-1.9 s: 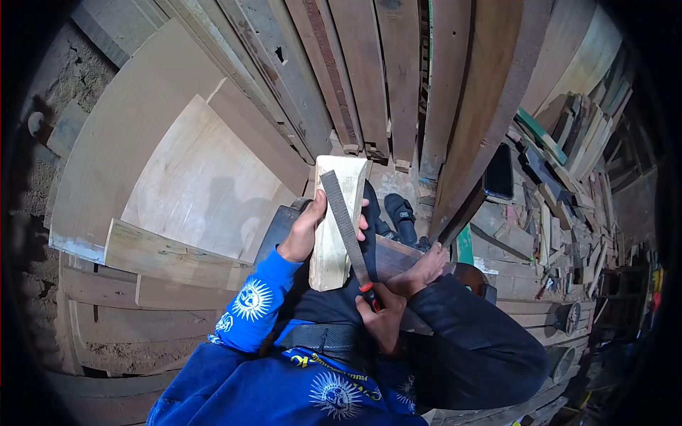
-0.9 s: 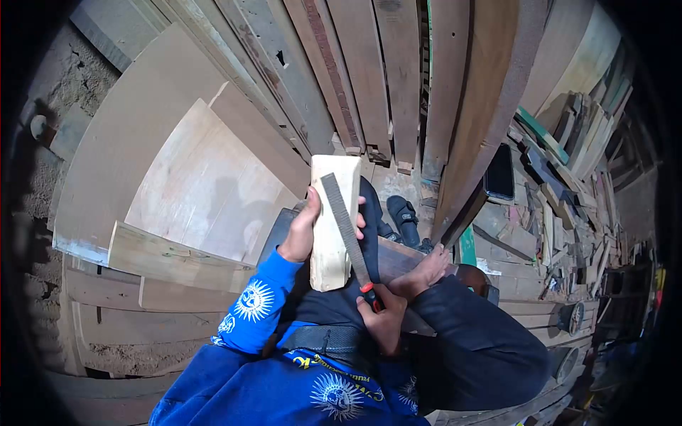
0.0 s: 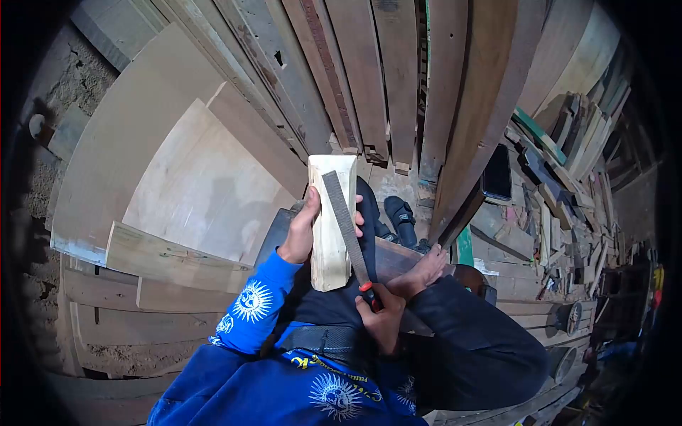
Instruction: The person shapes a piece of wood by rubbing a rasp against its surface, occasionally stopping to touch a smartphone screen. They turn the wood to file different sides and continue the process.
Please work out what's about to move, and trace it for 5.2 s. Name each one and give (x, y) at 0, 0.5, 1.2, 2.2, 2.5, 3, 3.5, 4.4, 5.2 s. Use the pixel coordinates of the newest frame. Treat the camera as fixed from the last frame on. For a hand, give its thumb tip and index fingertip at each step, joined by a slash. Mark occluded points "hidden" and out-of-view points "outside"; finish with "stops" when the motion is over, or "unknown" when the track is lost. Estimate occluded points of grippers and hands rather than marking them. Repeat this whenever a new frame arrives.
pale wood block: (331, 222) (328, 218) (322, 212) (334, 222) (338, 224) (340, 227) (334, 221) (325, 213) (334, 220)
left hand: (306, 180)/(358, 193) (307, 180)/(352, 185) (288, 173)/(345, 179) (313, 180)/(356, 190) (318, 184)/(358, 193) (321, 185)/(365, 199) (307, 181)/(360, 189) (289, 172)/(345, 177) (308, 178)/(355, 183)

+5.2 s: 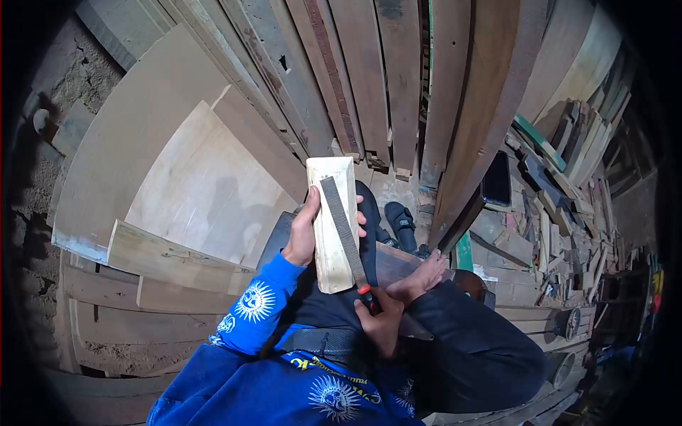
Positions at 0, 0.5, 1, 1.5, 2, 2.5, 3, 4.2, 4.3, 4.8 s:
pale wood block: (335, 224) (327, 216) (323, 214) (332, 221) (340, 226) (340, 228) (337, 226) (291, 197) (291, 197) (308, 203)
rasp with red and black handle: (348, 244) (346, 246) (345, 246) (352, 244) (357, 244) (358, 242) (356, 243) (337, 266) (332, 264) (333, 261)
left hand: (311, 181)/(357, 188) (295, 176)/(346, 180) (288, 174)/(344, 180) (305, 179)/(354, 187) (319, 185)/(360, 196) (324, 188)/(359, 199) (320, 187)/(360, 199) (262, 172)/(301, 158) (259, 167)/(302, 151) (270, 177)/(321, 164)
right hand: (358, 297)/(363, 288) (358, 298)/(363, 290) (357, 298)/(363, 290) (359, 296)/(364, 288) (361, 295)/(367, 288) (361, 294)/(367, 287) (363, 295)/(367, 290) (364, 312)/(366, 298) (359, 310)/(363, 297) (357, 304)/(362, 290)

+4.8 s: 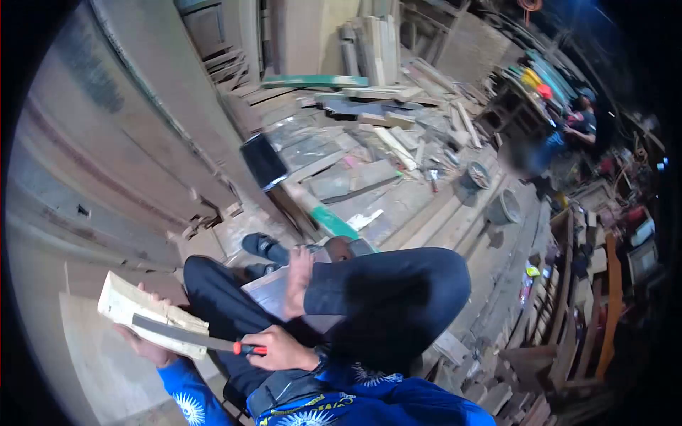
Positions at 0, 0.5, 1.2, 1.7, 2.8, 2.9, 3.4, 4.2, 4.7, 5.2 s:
pale wood block: (151, 317) (168, 312) (151, 312) (149, 312) (147, 313) (149, 311) (153, 309) (144, 289) (147, 292) (142, 297)
rasp with red and black handle: (202, 341) (204, 327) (188, 320) (185, 318) (175, 319) (177, 316) (192, 311) (197, 301) stops
left hand: (116, 322)/(136, 282) (154, 305)/(163, 278) (134, 302)/(141, 280) (132, 303)/(139, 280) (129, 305)/(136, 281) (130, 302)/(138, 279) (128, 296)/(145, 278) (105, 295)/(130, 255) (106, 296)/(131, 257) (104, 306)/(126, 266)
right hand: (250, 353)/(241, 341) (245, 351)/(243, 339) (257, 175)/(269, 156) (259, 165)/(272, 146) (218, 336)/(210, 317) (217, 333)/(210, 317) (233, 330)/(224, 317) (242, 312)/(236, 304) stops

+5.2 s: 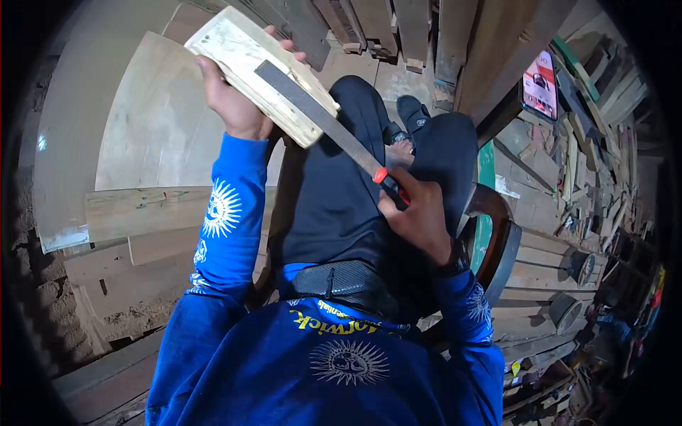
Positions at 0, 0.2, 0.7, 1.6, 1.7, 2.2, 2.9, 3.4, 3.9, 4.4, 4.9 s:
pale wood block: (263, 77) (280, 73) (261, 70) (279, 67) (273, 71) (306, 78) (308, 80) (281, 73) (310, 81) (284, 75) (306, 79)
rasp with red and black handle: (337, 132) (343, 123) (339, 136) (343, 134) (339, 137) (343, 130) (343, 127) (336, 136) (344, 126) (348, 127) (351, 122)
left hand: (191, 61)/(268, 28) (204, 54)/(293, 23) (193, 62)/(275, 25) (207, 56)/(285, 24) (208, 59)/(280, 28) (225, 55)/(301, 25) (233, 54)/(300, 25) (219, 55)/(286, 27) (244, 51)/(310, 25) (221, 56)/(303, 32) (237, 51)/(303, 21)

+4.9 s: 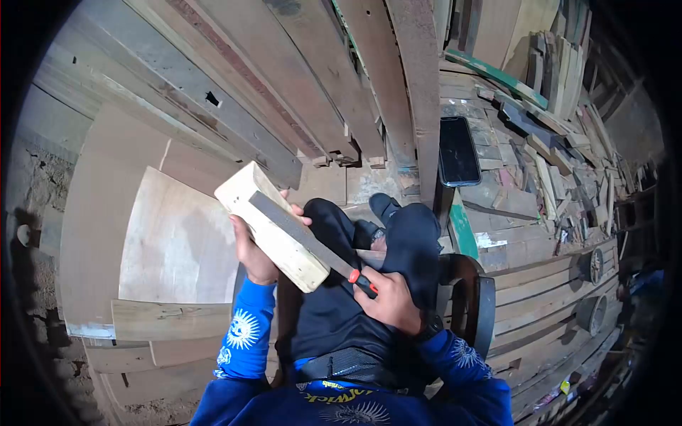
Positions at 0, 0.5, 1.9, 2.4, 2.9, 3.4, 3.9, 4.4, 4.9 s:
pale wood block: (273, 226) (260, 224) (295, 249) (265, 230) (272, 229) (264, 226) (271, 227) (265, 225) (276, 229)
rasp with red and black handle: (314, 246) (313, 249) (321, 258) (304, 258) (310, 246) (314, 245) (321, 240) stops
left hand: (223, 213)/(262, 179) (218, 213)/(265, 184) (278, 223)/(287, 190) (213, 215)/(250, 182) (224, 215)/(266, 180) (220, 212)/(272, 186) (225, 215)/(275, 188) (224, 212)/(273, 188) (236, 213)/(285, 192)

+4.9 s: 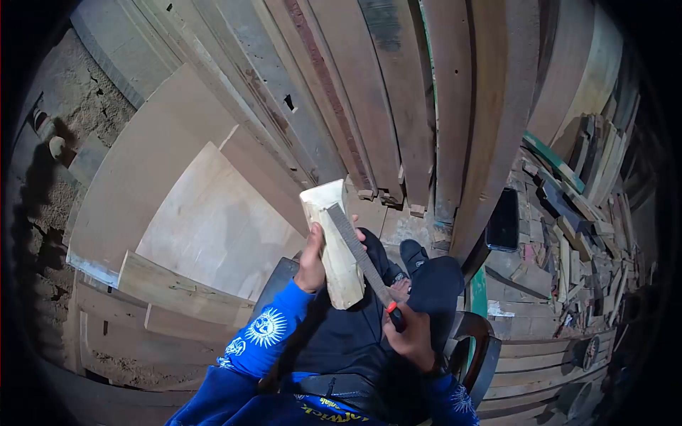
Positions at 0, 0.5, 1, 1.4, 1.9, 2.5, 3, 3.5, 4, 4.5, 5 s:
pale wood block: (337, 244) (326, 239) (328, 239) (329, 239) (336, 247) (322, 238) (341, 249) (330, 241) (340, 247) stops
rasp with red and black handle: (367, 266) (352, 277) (362, 274) (377, 273) (372, 266) (353, 275) (357, 271) (362, 273) (352, 275) stops
left hand: (308, 217)/(352, 213) (284, 212)/(340, 202) (289, 216)/(342, 207) (298, 218)/(348, 213) (300, 222)/(355, 214) (280, 214)/(335, 201) (302, 219)/(358, 213) (289, 215)/(343, 208) (301, 219)/(340, 202) stops
right hand: (388, 317)/(389, 309) (381, 323)/(385, 314) (383, 320)/(387, 313) (388, 317)/(393, 311) (387, 318)/(390, 310) (377, 326)/(383, 314) (380, 323)/(382, 311) (384, 319)/(388, 309) (382, 325)/(389, 311) stops

